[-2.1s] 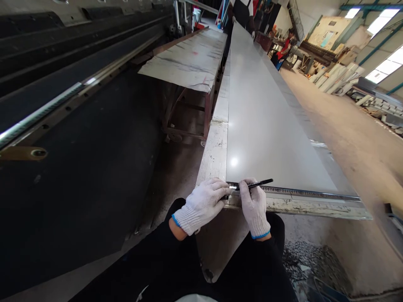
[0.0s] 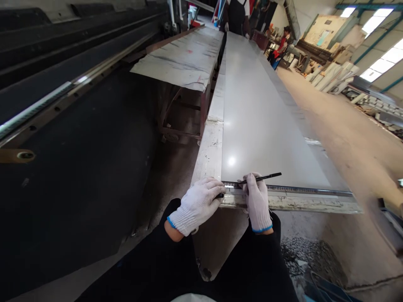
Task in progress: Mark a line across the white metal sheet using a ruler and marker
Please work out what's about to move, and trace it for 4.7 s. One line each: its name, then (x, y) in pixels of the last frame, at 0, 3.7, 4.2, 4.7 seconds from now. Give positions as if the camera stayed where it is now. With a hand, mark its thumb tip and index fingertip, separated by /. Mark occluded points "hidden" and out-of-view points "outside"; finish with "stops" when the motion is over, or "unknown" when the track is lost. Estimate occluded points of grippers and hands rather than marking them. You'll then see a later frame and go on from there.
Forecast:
black marker: (262, 178) (362, 185) (361, 185) (371, 194)
metal tape measure: (282, 189) hidden hidden (291, 186)
right hand: (250, 174)/(247, 179) (346, 183)/(341, 188) (346, 183)/(340, 188) (366, 184)/(357, 181)

